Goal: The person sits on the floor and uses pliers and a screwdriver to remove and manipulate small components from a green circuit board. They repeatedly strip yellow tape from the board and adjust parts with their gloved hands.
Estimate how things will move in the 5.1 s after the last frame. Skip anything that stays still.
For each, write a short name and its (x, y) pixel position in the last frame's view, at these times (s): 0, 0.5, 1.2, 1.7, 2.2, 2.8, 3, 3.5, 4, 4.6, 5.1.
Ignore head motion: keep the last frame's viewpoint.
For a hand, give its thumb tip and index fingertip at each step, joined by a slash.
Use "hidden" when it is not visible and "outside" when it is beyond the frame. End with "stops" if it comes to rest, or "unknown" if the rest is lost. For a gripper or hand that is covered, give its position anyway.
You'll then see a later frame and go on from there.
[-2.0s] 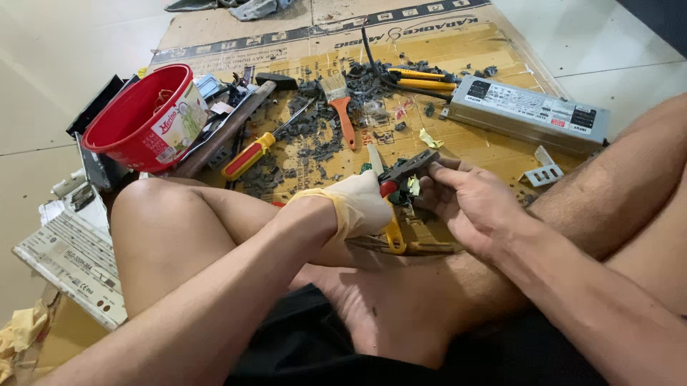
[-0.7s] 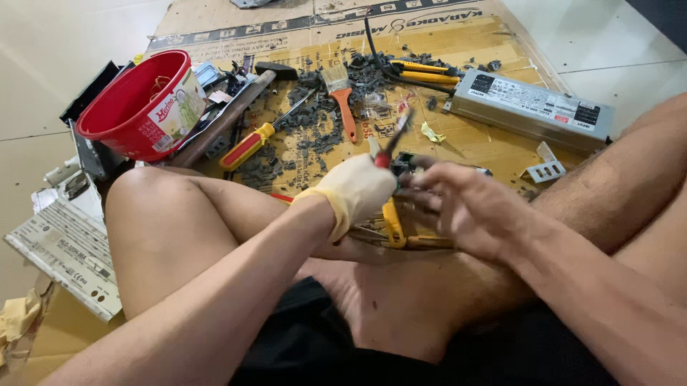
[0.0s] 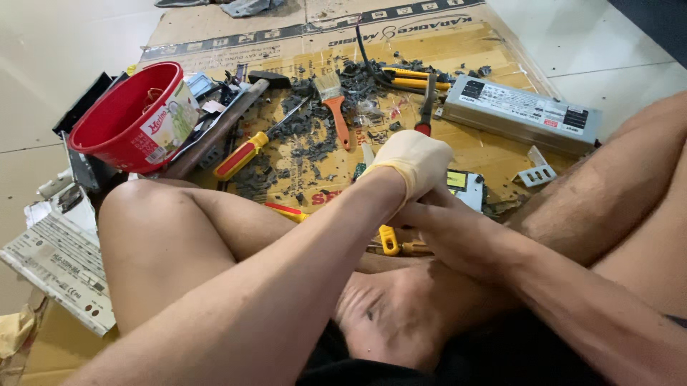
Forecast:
red and black handled pliers: (423, 130) (409, 135) (412, 150) (402, 159) (404, 178) (331, 171) stops
small yellow-taped component: (432, 78) (408, 93) (417, 108) (437, 116) (458, 158) (436, 177) (411, 195) (407, 194) (410, 191) (408, 189) (404, 196)
left hand: (428, 190)/(424, 182) (437, 193)/(433, 196) (429, 174)/(420, 185) (406, 177)/(401, 185) (387, 199)/(388, 180) (424, 174)/(424, 169) (419, 200)/(412, 188) (410, 200)/(401, 191) (415, 197)/(406, 193) (414, 197)/(407, 198) (414, 205)/(406, 200)
right hand: (384, 208)/(383, 175) (391, 222)/(389, 192) (387, 225)/(393, 227) (462, 148)/(428, 168) (462, 169)/(451, 168) (437, 168)/(434, 179) (412, 186)/(419, 195) (402, 196)/(408, 192) (409, 191)/(406, 196) (407, 193)/(406, 186) (396, 195)/(405, 201)

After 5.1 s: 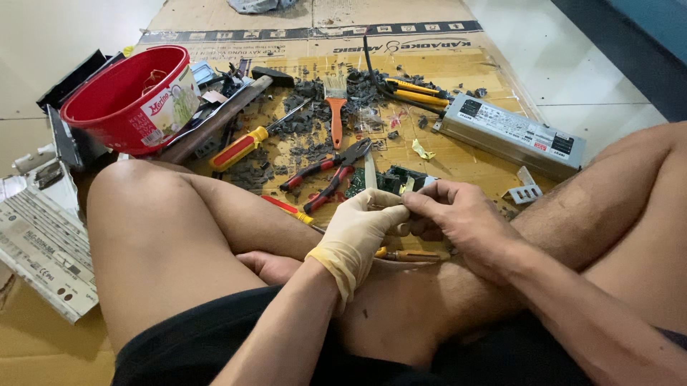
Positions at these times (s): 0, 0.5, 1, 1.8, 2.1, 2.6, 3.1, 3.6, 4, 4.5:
left hand: (413, 209)/(405, 204) (404, 204)/(400, 199) (405, 205)/(402, 200) (405, 208)/(403, 198) (401, 202)/(396, 193) (406, 205)/(398, 195) (408, 201)/(403, 198) (412, 215)/(408, 201) (417, 209)/(410, 202) (408, 194)/(407, 198)
right hand: (399, 197)/(405, 205) (398, 206)/(406, 213) (405, 208)/(407, 214) (413, 200)/(407, 209) (408, 189)/(408, 196) (405, 204)/(406, 209) (406, 203)/(410, 207) (406, 202)/(411, 215) (415, 199)/(411, 216) (408, 199)/(399, 192)

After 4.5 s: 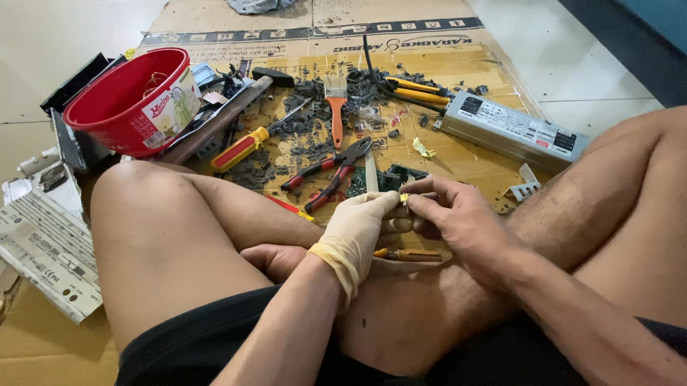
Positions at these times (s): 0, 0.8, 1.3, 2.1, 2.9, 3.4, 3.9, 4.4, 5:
red and black handled pliers: (334, 169) (334, 169) (334, 169) (334, 169) (344, 166) (340, 144) (419, 166) (421, 175) (397, 161)
small yellow-taped component: (405, 198) (405, 200) (409, 205) (400, 200) (434, 172) (441, 168) (454, 154) (448, 155) (437, 167)
left hand: (408, 194)/(407, 197) (407, 202)/(405, 197) (408, 206)/(403, 203) (405, 199)/(400, 197) (344, 186)/(318, 168) (347, 161)/(314, 164) (407, 190)/(391, 192) (397, 205)/(390, 193) (366, 192)/(378, 144)
right hand: (407, 198)/(399, 191) (406, 200)/(407, 198) (404, 204)/(403, 206) (398, 202)/(399, 203) (439, 171)/(439, 169) (449, 168)/(445, 166) (453, 166)/(453, 156) (451, 164)/(447, 158) (444, 165)/(432, 170)

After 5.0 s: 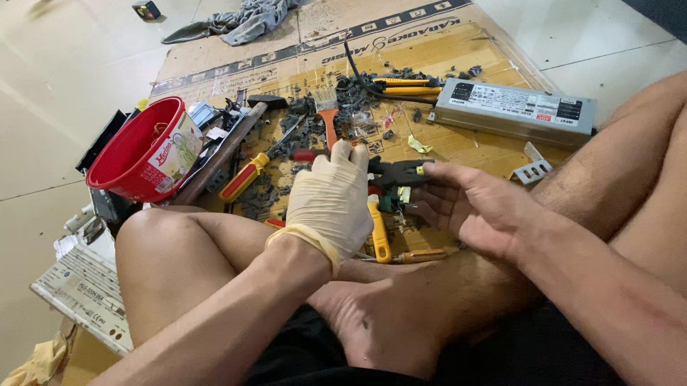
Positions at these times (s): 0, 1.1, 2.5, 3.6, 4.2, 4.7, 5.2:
red and black handled pliers: (370, 175) (368, 176) (365, 182) (381, 146) (412, 137) (402, 137) (400, 145)
small yellow-taped component: (421, 169) (414, 173) (411, 178) (378, 100) (422, 87) (403, 85) (401, 98)
left hand: (353, 207)/(358, 157) (363, 222)/(361, 162) (359, 224)/(359, 172) (400, 184)/(401, 182) (430, 167)/(423, 175) (425, 156)/(413, 170) (407, 166)/(398, 172)
right hand: (428, 166)/(419, 172) (417, 171)/(411, 176) (414, 175)/(408, 180) (366, 252)/(354, 209) (370, 223)/(370, 196) (354, 216)/(377, 188) (340, 214)/(357, 190)

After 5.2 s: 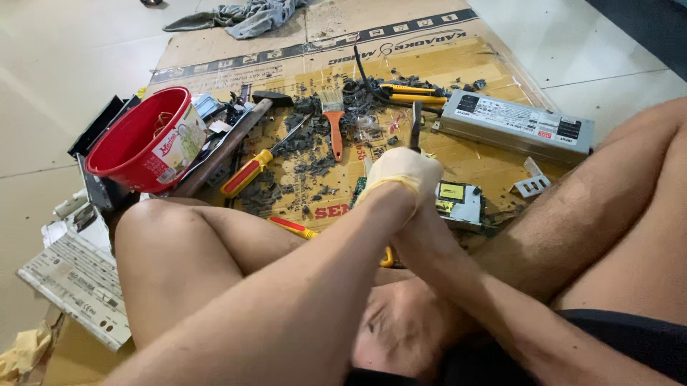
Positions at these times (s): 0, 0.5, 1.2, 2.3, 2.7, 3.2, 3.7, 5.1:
red and black handled pliers: (413, 152) (391, 192) hidden (319, 203) stops
small yellow-taped component: (416, 106) (434, 168) (408, 187) (391, 214) (391, 215) (390, 204) (395, 205) (384, 215)
left hand: (418, 173)/(407, 178) (396, 208)/(382, 215) (360, 180)/(357, 169) (393, 225)/(395, 215) (387, 219)/(388, 213) (382, 206)/(381, 202) (398, 203)/(389, 193) (387, 210)/(385, 206)
right hand: (351, 216)/(366, 193) (425, 175)/(421, 169) (408, 193)/(412, 188) (387, 217)/(393, 222) (394, 212)/(391, 218) (392, 200)/(387, 203) (390, 202)/(386, 210) (380, 218)/(383, 233)

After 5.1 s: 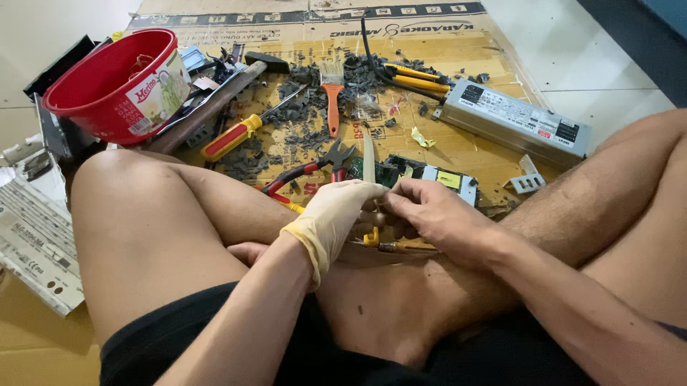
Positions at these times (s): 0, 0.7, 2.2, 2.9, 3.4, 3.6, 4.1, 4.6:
left hand: (387, 190)/(384, 187) (383, 190)/(386, 189) (397, 189)/(391, 178) (402, 200)/(388, 189) (395, 196)/(383, 181) (396, 198)/(385, 181) (398, 193)/(388, 187) (392, 190)/(385, 184)
right hand: (381, 196)/(382, 213) (392, 190)/(392, 199) (387, 189)/(390, 180) (397, 181)/(399, 183) (419, 166)/(414, 175) (388, 181)/(388, 201) (439, 163)/(454, 172) (411, 164)/(411, 172)

